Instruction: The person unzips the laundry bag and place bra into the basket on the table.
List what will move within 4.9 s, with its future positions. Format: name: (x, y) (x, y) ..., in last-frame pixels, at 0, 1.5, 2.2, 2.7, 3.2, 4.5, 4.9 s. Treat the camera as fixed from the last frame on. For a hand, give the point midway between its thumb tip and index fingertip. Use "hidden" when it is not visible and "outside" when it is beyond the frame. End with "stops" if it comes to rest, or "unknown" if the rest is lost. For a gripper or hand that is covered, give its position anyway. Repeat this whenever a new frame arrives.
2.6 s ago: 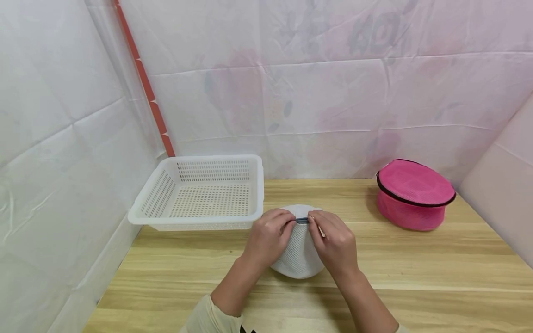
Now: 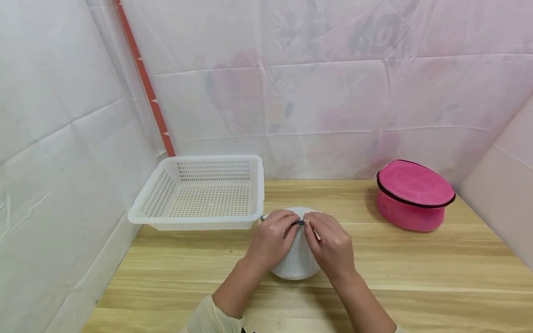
left hand: (309, 225) (306, 224) (309, 229) (307, 231) (307, 230) (318, 267) (315, 266)
right hand: (314, 222) (318, 217) (320, 220) (317, 229) (332, 218) (326, 223) (333, 216)

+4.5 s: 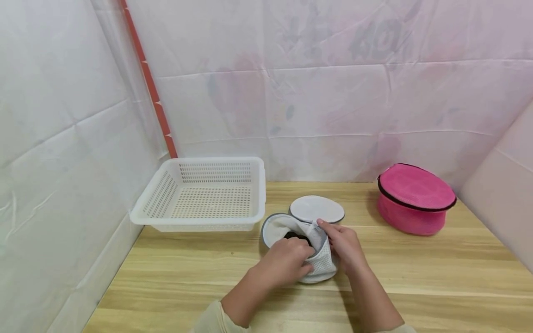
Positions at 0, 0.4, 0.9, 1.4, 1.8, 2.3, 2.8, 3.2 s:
white mesh laundry bag: (306, 242) (304, 241) (301, 237) (306, 238) (306, 238) (306, 231) stops
black bra: (295, 236) (295, 236) (295, 236) (295, 236) (307, 239) (307, 235) (312, 216) (298, 187)
left hand: (319, 269) (316, 268) (299, 243) (305, 246) (314, 248) (317, 245) (326, 219) (313, 185)
right hand: (327, 225) (334, 218) (335, 212) (339, 213) stops

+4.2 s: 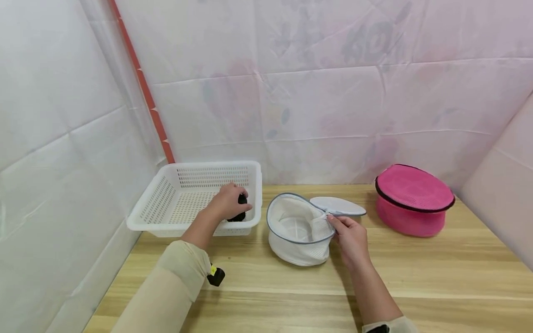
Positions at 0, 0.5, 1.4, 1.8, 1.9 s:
white mesh laundry bag: (300, 232) (299, 232) (292, 208) (286, 197) (285, 197)
right hand: (337, 217) (336, 223) (325, 201) (315, 193) (312, 193)

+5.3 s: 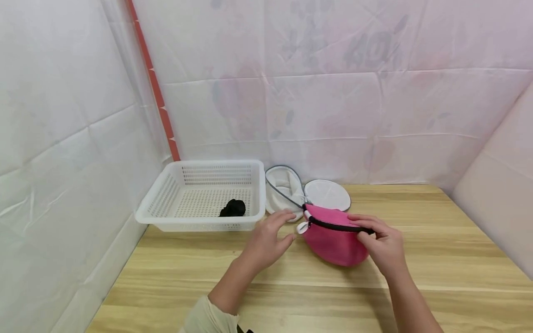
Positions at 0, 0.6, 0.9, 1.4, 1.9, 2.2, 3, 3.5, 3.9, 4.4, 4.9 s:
pink mesh laundry bag: (336, 236) (318, 237) stops
left hand: (304, 228) (300, 220) (302, 223) (306, 226) (310, 230) (315, 238) stops
right hand: (366, 228) (347, 225) (346, 216) (316, 227) (312, 232) (316, 231) (313, 231) (316, 232) (319, 230) (321, 230) (328, 225)

